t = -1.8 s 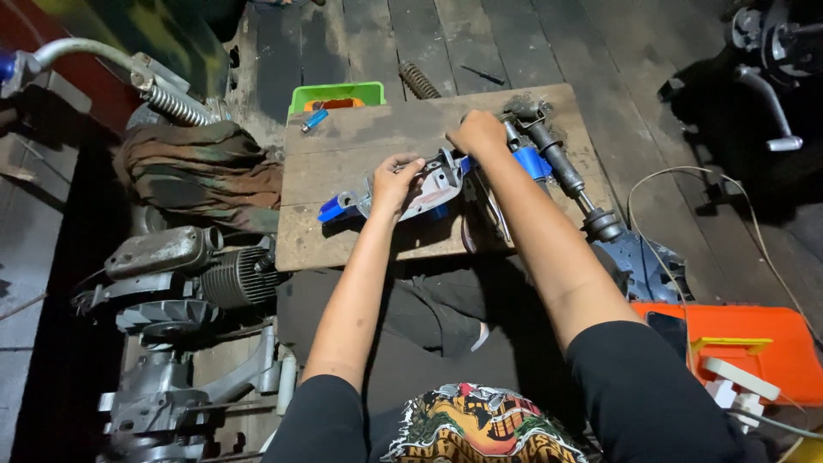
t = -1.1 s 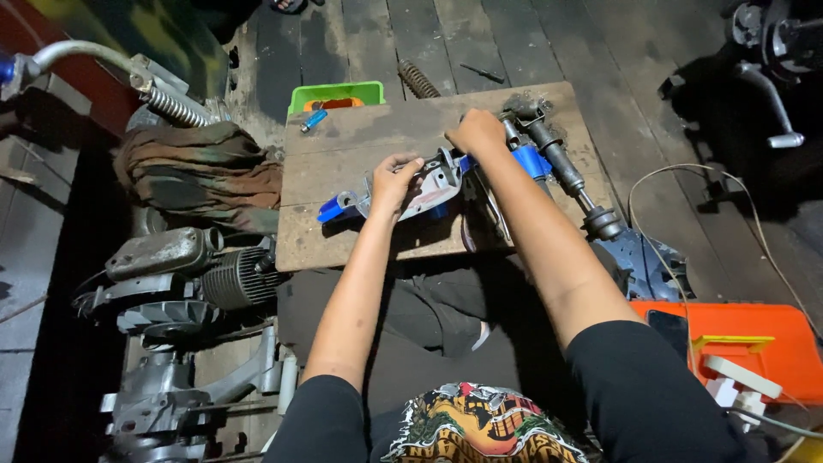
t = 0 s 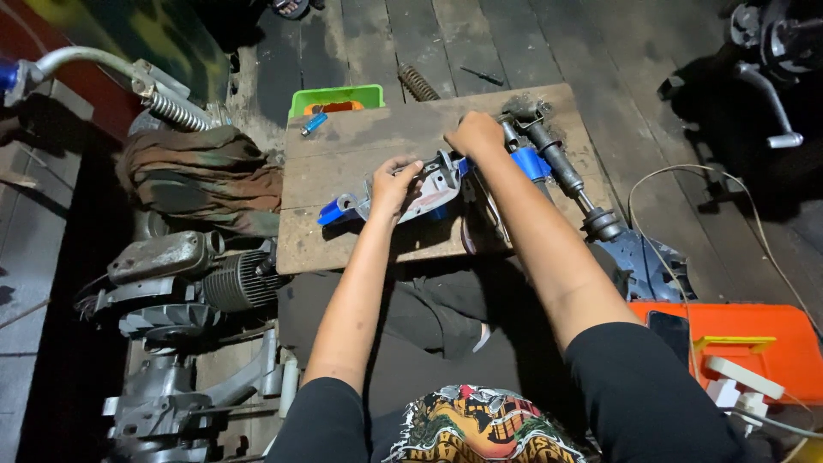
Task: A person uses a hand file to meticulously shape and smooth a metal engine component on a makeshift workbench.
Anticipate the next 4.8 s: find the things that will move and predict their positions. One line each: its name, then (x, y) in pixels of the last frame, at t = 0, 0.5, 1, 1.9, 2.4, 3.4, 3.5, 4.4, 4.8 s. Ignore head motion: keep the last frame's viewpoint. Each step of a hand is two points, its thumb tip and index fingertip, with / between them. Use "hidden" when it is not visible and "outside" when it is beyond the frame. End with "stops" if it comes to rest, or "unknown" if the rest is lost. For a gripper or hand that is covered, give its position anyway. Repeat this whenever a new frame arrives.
flat metal hand file: hidden hidden hidden hidden hidden (500, 131) (527, 125) (511, 109) (477, 115)
left hand: (419, 164)/(413, 162) (419, 164)/(413, 163) (419, 163)/(412, 163) (422, 167)/(420, 163) (431, 167)/(425, 162) (439, 168)/(429, 154) (439, 169)/(430, 155) (444, 176)/(435, 161) (447, 170)/(436, 158)
right hand: (450, 134)/(466, 135) (449, 136)/(467, 135) (451, 135)/(468, 135) (451, 133)/(467, 134) (446, 134)/(451, 140) (508, 120)/(510, 126) (555, 103)/(548, 120) (514, 78)/(507, 117) (453, 132)/(466, 135)

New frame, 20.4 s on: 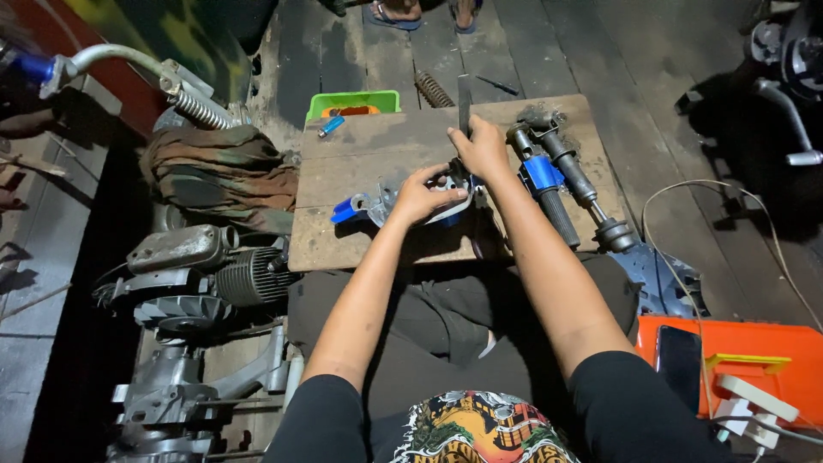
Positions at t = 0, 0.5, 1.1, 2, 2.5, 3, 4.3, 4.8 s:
grey metal housing with blue ends: (419, 203) (418, 201) (416, 197) (439, 195) (446, 198) (443, 202) (437, 195) (432, 199)
flat metal hand file: (464, 114) (466, 114) (471, 117) (516, 118) (524, 126) (478, 169) (468, 166) (466, 169)
left hand: (463, 194)/(444, 168) (465, 195)/(446, 168) (457, 197)/(441, 177) (409, 199)/(395, 179) (418, 206)/(410, 176) (418, 207)/(408, 179) (413, 203)/(402, 175) (411, 206)/(398, 178)
right hand: (450, 133)/(463, 142) (457, 132)/(465, 141) (461, 135)/(468, 144) (497, 130)/(501, 137) (487, 129)/(493, 134) (454, 177)/(457, 167) (438, 194)/(438, 187) (435, 194)/(434, 190)

